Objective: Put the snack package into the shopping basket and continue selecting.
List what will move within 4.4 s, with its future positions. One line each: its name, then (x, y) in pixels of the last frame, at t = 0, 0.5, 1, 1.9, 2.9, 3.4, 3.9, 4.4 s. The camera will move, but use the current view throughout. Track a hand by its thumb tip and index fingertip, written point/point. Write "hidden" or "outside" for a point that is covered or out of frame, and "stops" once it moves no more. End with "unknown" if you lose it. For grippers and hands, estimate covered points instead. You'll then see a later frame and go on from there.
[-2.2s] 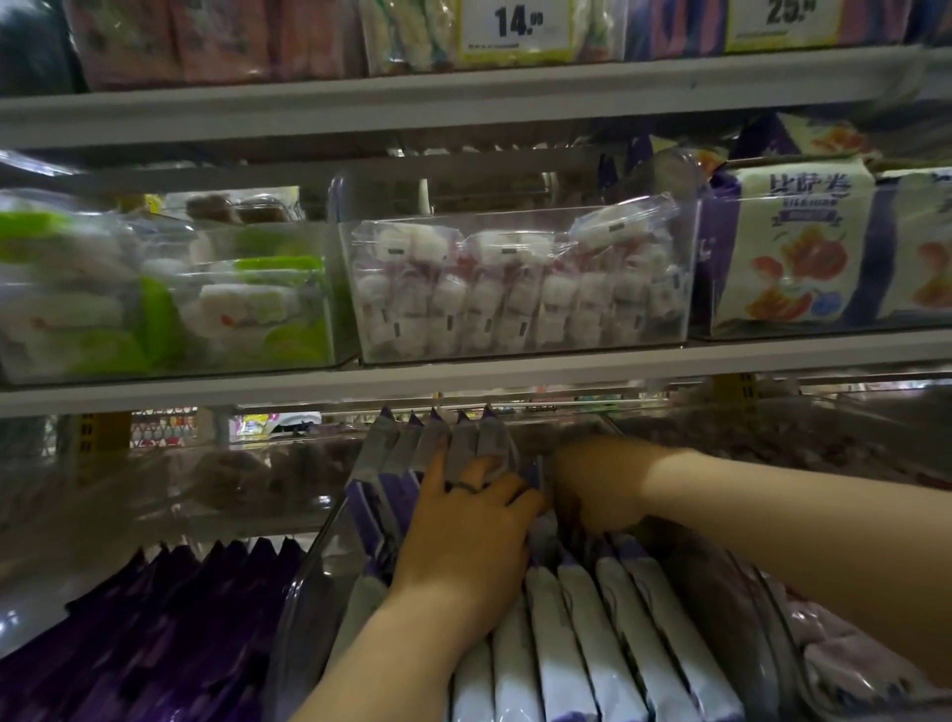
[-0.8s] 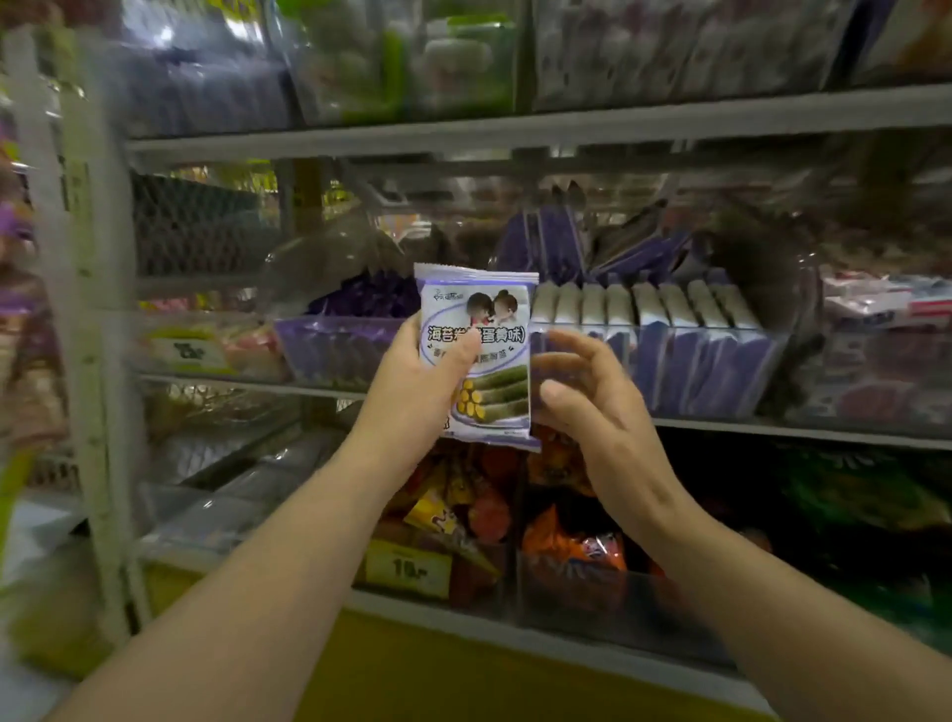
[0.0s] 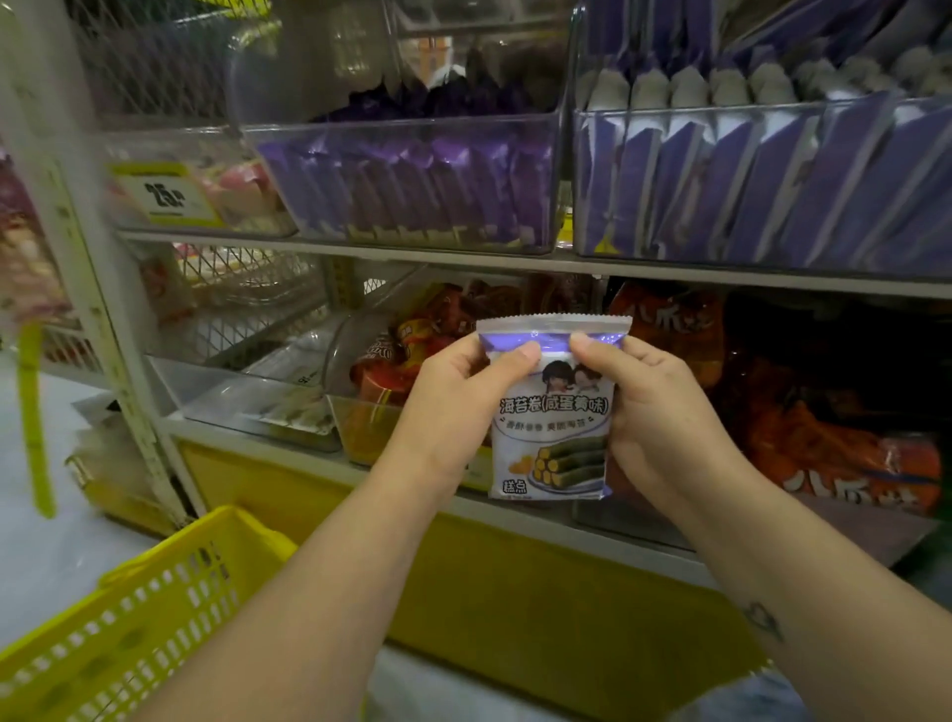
white and purple seaweed roll packet: (552, 408) (549, 428) (541, 390) (504, 382) (525, 427) (542, 422) (564, 444) (540, 395)
left hand: (534, 346)/(552, 343) (493, 324)/(544, 338) (502, 372)/(527, 357) (525, 374)/(531, 342) (470, 341)/(496, 350) (542, 363)/(505, 357) (518, 367)/(515, 372) (509, 356)/(500, 325)
right hand: (566, 341)/(545, 344) (592, 325)/(541, 348) (553, 380)/(525, 412) (536, 375)/(519, 348) (564, 353)/(536, 355) (578, 329)/(557, 381) (545, 332)/(510, 355) (525, 363)/(486, 352)

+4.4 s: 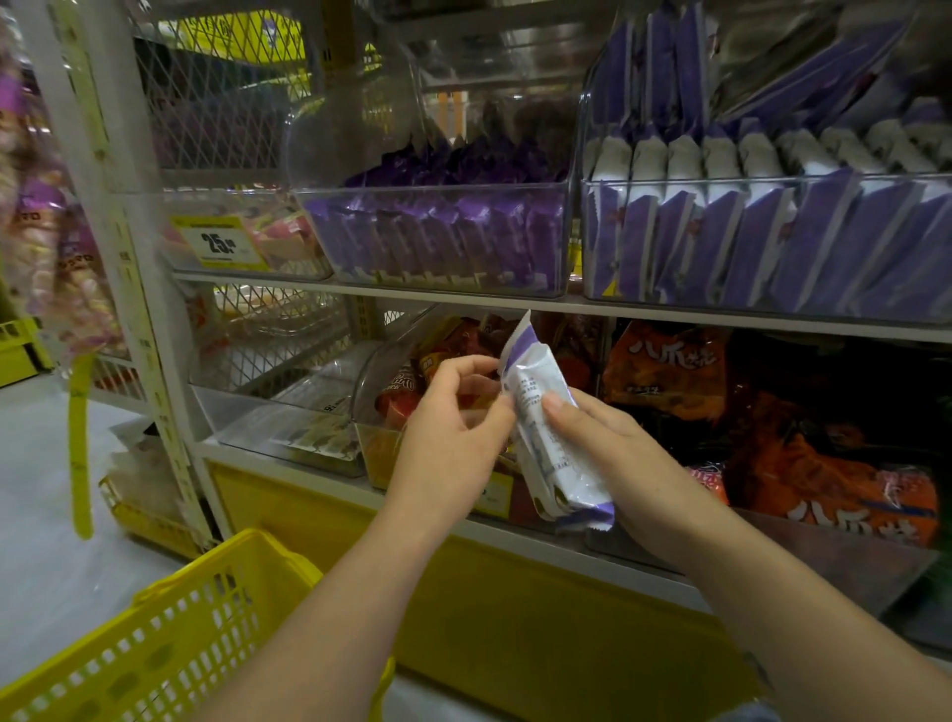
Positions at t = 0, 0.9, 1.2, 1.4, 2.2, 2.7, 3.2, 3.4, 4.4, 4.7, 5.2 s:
white and purple seaweed roll packet: (553, 426) (525, 387) (624, 264) (812, 149) outside outside (868, 52) (820, 67) (872, 88) (866, 76) (864, 63)
left hand: (525, 390)/(517, 363) (528, 381)/(528, 341) (592, 243)/(601, 218) (746, 98)/(753, 142) (879, 28)/outside (797, 68)/(794, 72) (747, 66)/(758, 48) (745, 93)/(770, 22) (802, 99)/(812, 70) (790, 117)/(825, 55) (846, 70)/(839, 71)
right hand: (539, 397)/(504, 386) (558, 379)/(528, 355) (673, 323)/(707, 177) outside/(943, 9) outside outside (861, 6)/(855, 18) (804, 57)/(779, 30) (892, 91)/(873, 71) (876, 98)/(833, 77) (868, 84)/(816, 3)

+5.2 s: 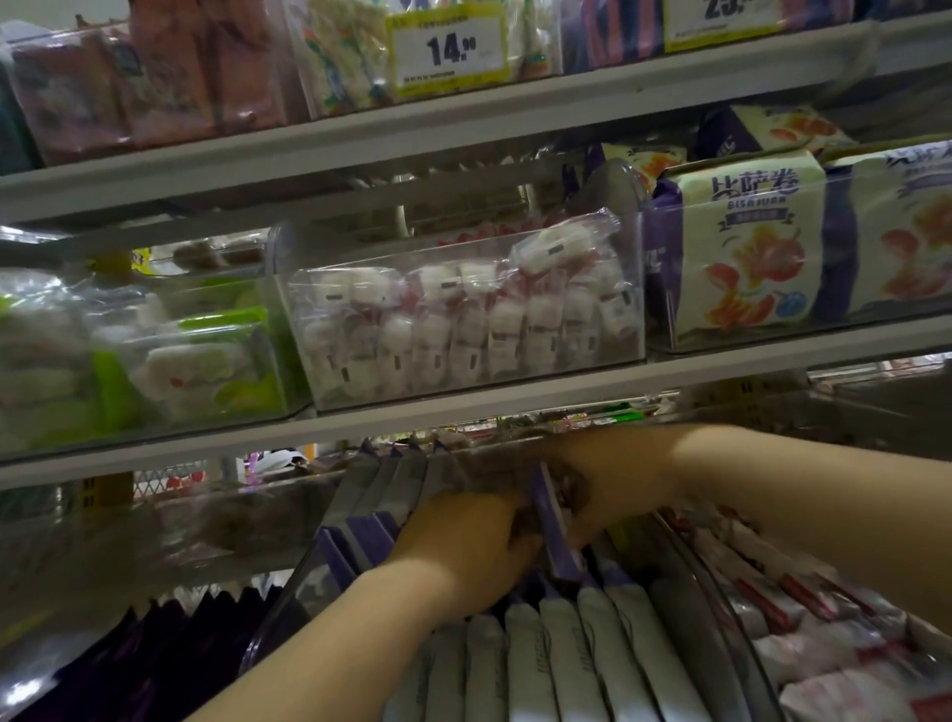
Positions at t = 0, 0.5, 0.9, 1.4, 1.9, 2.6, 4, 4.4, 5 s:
white and purple seaweed roll packet: (553, 524) (561, 531) (554, 536) (559, 542) hidden hidden hidden hidden hidden
white and purple seaweed roll packet: hidden hidden hidden (604, 539) (600, 516) (625, 512) outside outside outside
left hand: (543, 528)/(543, 515) (572, 534)/(557, 471) (557, 534)/(547, 459) (567, 548)/(549, 487) (559, 549)/(553, 506) (588, 565)/(583, 596) outside outside outside
right hand: (561, 550)/(502, 470) (584, 556)/(576, 550) (600, 563)/(598, 545) (573, 514)/(568, 485) (579, 463)/(585, 470) (571, 488)/(581, 461) outside outside outside

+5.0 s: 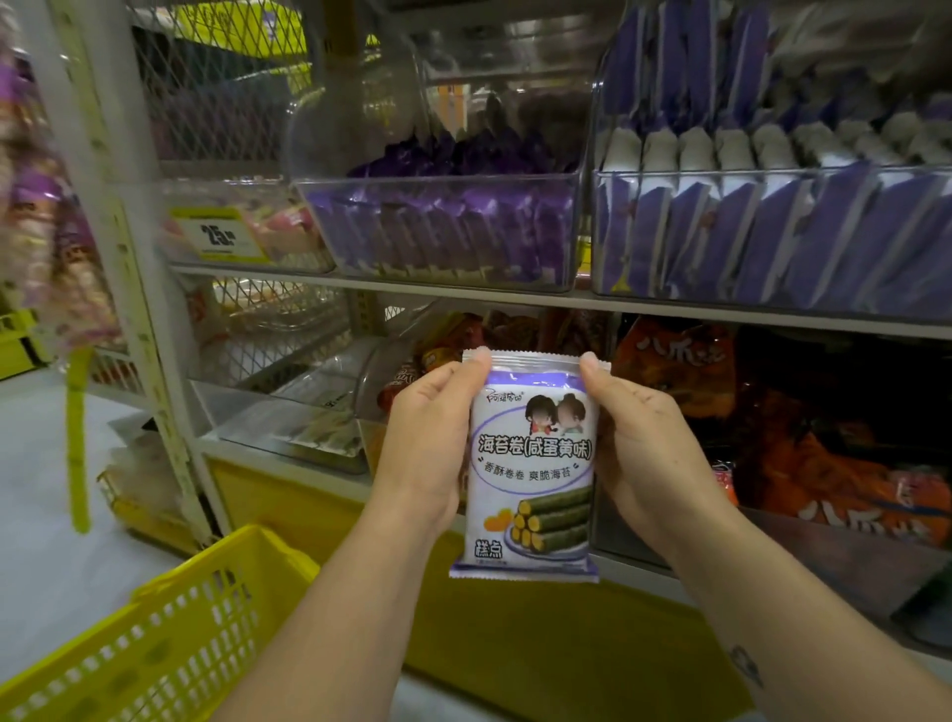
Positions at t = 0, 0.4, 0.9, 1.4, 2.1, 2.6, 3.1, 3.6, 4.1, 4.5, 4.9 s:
white and purple seaweed roll packet: (531, 466) (510, 447) (548, 413) (551, 406) (522, 433) (513, 445) (539, 435) (539, 429) (533, 440) (587, 383) (717, 145)
left hand: (491, 357)/(514, 378) (461, 345)/(487, 359) (516, 490)/(531, 398) (495, 436)/(497, 359) (497, 442)/(543, 417) (477, 393)/(481, 355) (524, 412)/(511, 354) (520, 452)/(480, 355) (503, 424)/(530, 385) (532, 418)/(530, 336) (649, 257)/(663, 123)
right hand: (576, 354)/(527, 389) (529, 401)/(488, 425) (572, 391)/(523, 409) (572, 393)/(528, 403) (555, 399)/(543, 373) (534, 418)/(561, 327) (541, 398)/(534, 338) (529, 403)/(541, 319) (514, 426)/(512, 324) (617, 348)/(634, 258) (752, 188)/(829, 39)

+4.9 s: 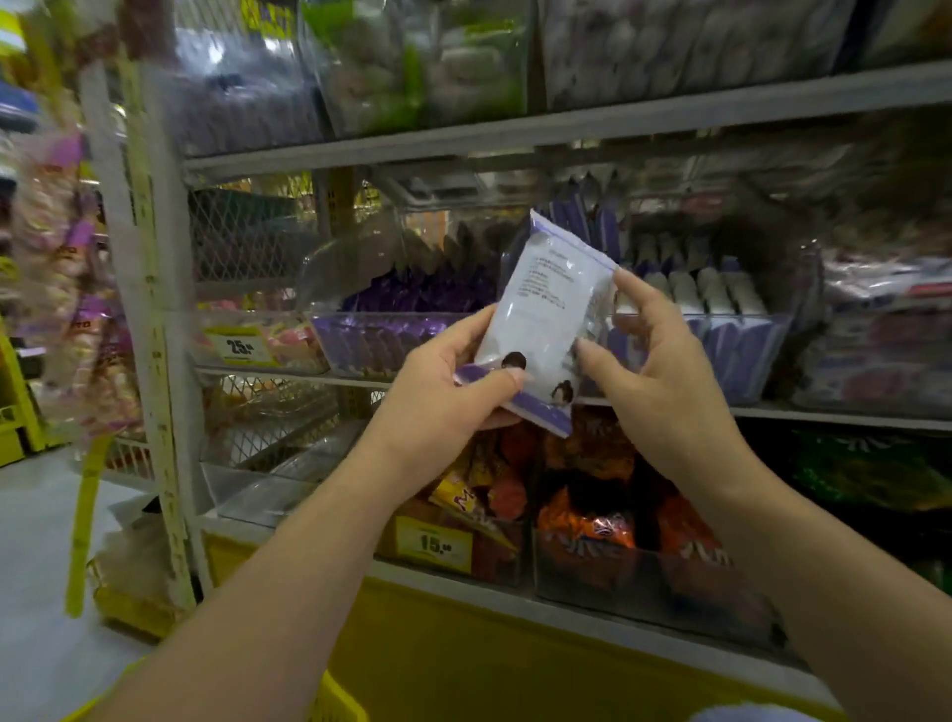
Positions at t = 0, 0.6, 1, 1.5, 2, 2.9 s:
white and purple seaweed roll packet: (543, 320) (719, 180) (752, 179) (736, 213) (711, 226) hidden
left hand: (519, 376)/(517, 307) (738, 230)/(720, 148) (739, 229)/(747, 178) (612, 238)/(627, 215) (607, 235)/(633, 180) (607, 229)/(639, 166)
right hand: (573, 337)/(605, 261) (679, 267)/(679, 128) (733, 227)/(714, 174) (713, 231)/(710, 208) (709, 256)/(704, 222) (684, 236)/(698, 235)

